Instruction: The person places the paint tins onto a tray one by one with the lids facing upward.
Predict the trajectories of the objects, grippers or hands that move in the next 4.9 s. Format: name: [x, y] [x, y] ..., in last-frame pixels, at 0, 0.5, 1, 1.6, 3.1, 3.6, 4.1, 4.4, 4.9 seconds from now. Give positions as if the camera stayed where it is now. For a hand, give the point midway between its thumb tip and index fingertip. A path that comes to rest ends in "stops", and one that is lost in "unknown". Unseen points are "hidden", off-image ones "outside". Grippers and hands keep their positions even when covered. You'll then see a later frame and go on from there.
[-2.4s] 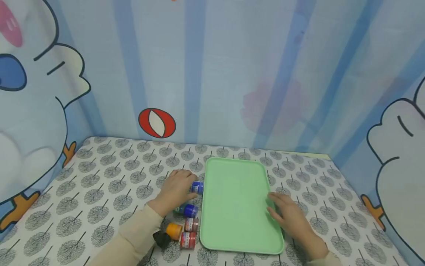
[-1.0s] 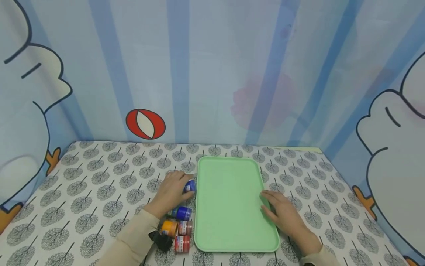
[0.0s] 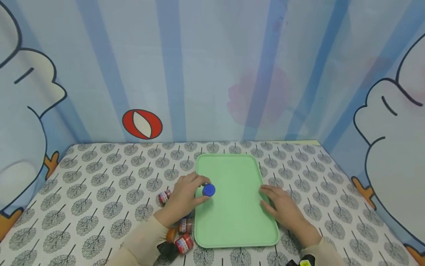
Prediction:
blue paint tin: [209, 191] [215, 196] stops
left hand: [211, 186] [216, 191] [219, 191] [218, 192] [191, 197] [185, 214] [177, 225] [176, 227] [176, 234]

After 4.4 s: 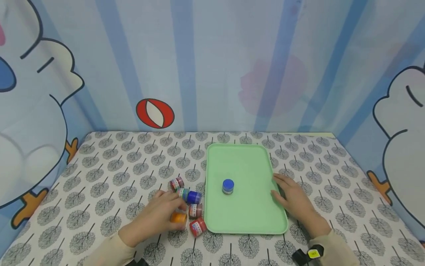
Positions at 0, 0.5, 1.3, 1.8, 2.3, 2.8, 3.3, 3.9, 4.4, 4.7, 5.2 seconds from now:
orange paint tin: [178, 219] [178, 222] [178, 220] [189, 216] [194, 215] [203, 213] [217, 215] [228, 216] stops
left hand: [187, 213] [187, 220] [186, 218] [194, 211] [199, 210] [207, 209] [219, 209] [229, 210] stops

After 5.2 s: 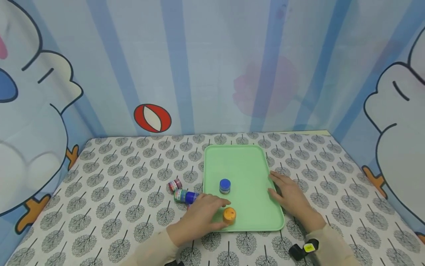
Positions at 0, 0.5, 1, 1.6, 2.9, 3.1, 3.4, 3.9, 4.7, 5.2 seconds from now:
red paint tin: [196, 226] [196, 226] [196, 226] [198, 222] [198, 226] [198, 226] [197, 224] [196, 220] [200, 208] [209, 203]
left hand: [227, 207] [219, 207] [205, 211] [202, 214] [203, 219] [203, 219] [202, 217] [199, 214] [203, 203] [211, 198]

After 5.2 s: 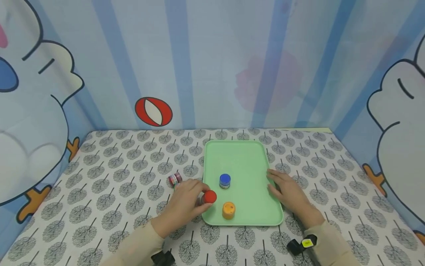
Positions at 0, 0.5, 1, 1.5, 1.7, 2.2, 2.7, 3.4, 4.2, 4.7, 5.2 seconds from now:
red paint tin: [209, 197] [215, 193] [220, 191] [224, 191] stops
left hand: [211, 193] [216, 188] [221, 186] [224, 186] [224, 187] [225, 187] [225, 188] [223, 187] [212, 189] [204, 193] [201, 197]

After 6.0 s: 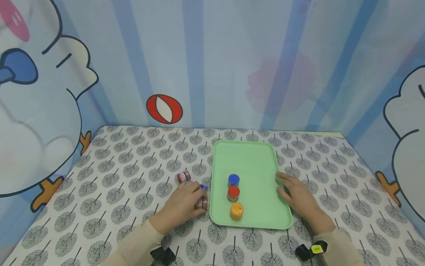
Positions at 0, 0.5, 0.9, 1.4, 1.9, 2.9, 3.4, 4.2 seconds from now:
brown paint tin: [202, 203] [202, 202] [203, 200] [205, 198] [210, 200] [222, 208] stops
left hand: [206, 198] [205, 196] [205, 195] [207, 194] [211, 196] [223, 202] stops

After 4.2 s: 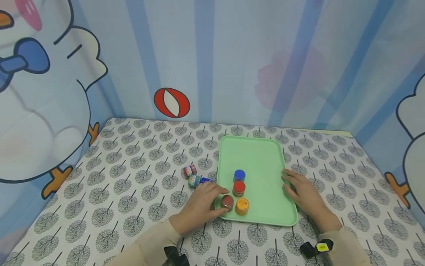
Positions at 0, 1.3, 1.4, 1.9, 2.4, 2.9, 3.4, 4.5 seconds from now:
dark blue paint tin: [206, 181] [206, 185] [206, 185] [206, 187] [207, 185] [207, 183] [209, 182] [218, 182]
left hand: [227, 196] [208, 180] [208, 180] [210, 181] [211, 180] [211, 178] [213, 177] [218, 179]

